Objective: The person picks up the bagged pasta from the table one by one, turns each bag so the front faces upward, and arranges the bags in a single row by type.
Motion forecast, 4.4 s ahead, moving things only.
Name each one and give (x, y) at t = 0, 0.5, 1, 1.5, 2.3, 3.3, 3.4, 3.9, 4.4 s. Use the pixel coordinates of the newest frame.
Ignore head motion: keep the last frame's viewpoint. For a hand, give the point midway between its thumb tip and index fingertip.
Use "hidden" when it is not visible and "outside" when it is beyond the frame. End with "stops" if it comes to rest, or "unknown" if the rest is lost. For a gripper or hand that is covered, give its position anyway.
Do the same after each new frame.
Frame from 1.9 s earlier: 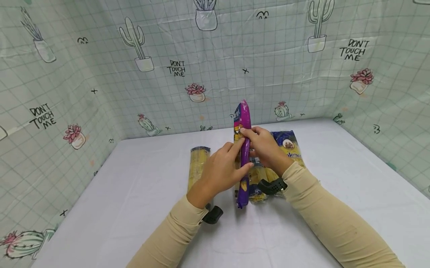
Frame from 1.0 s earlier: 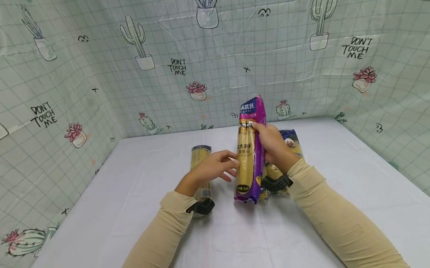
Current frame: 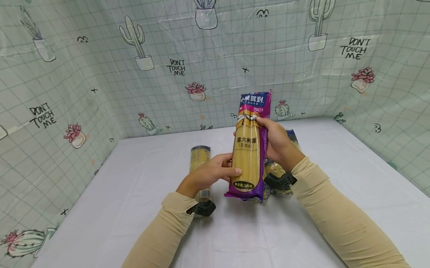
purple spaghetti bag: (249, 147) (247, 148) (246, 144) (246, 140) (237, 136) (235, 143) (235, 144) (235, 147) (235, 148)
left hand: (245, 165) (243, 166) (241, 162) (240, 158) (234, 153) (233, 150) stops
right hand: (252, 117) (253, 119) (254, 116) (252, 115) (245, 125) (248, 129) (248, 130) (245, 133) (246, 135)

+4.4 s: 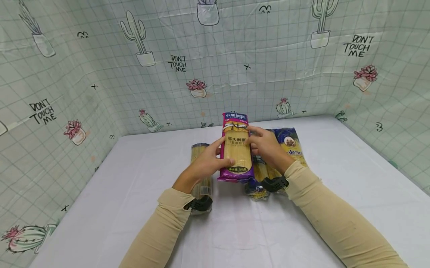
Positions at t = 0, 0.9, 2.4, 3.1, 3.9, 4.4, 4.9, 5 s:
purple spaghetti bag: (236, 146) (232, 155) (233, 165) stops
left hand: (234, 147) (233, 160) (232, 165) (229, 163) (208, 151) (201, 150) (196, 153) (196, 153)
right hand: (247, 133) (242, 138) (239, 144) (242, 140) (228, 148) (210, 166) (199, 191) (198, 195)

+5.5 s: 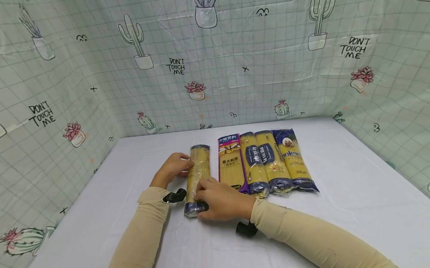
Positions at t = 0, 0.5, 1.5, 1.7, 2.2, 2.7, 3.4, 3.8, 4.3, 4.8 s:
clear spaghetti bag with navy ends: (199, 179) (199, 179) (198, 178) (197, 177) (193, 166) (191, 160) (192, 151) stops
left hand: (194, 160) (196, 162) (194, 158) (193, 157) (186, 147) (182, 141) (184, 135) (186, 135) (185, 135) (183, 131)
right hand: (199, 207) (199, 206) (208, 207) (208, 206) (210, 193) (205, 183) (204, 171) (208, 170) (209, 167) (209, 166)

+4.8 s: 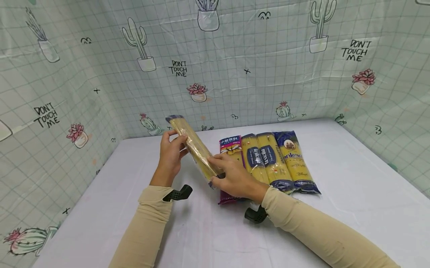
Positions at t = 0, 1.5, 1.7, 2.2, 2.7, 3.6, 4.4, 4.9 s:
clear spaghetti bag with navy ends: (196, 150) (197, 136) (199, 135) (200, 136) (200, 137) (204, 143) (202, 146) (203, 152)
left hand: (185, 133) (187, 125) (188, 123) (191, 127) (193, 127) (196, 131) (195, 135) (198, 139)
right hand: (211, 167) (214, 154) (215, 153) (213, 152) (215, 153) (213, 160) (210, 163) (210, 166)

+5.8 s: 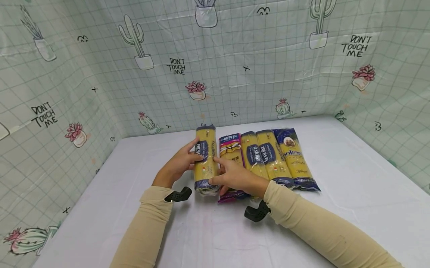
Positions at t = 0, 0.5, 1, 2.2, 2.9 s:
clear spaghetti bag with navy ends: (206, 159) (206, 162) (208, 164) (206, 166) (208, 168)
left hand: (202, 146) (204, 149) (206, 151) (205, 155) (205, 156)
right hand: (212, 168) (212, 169) (212, 170) (210, 180) (214, 177)

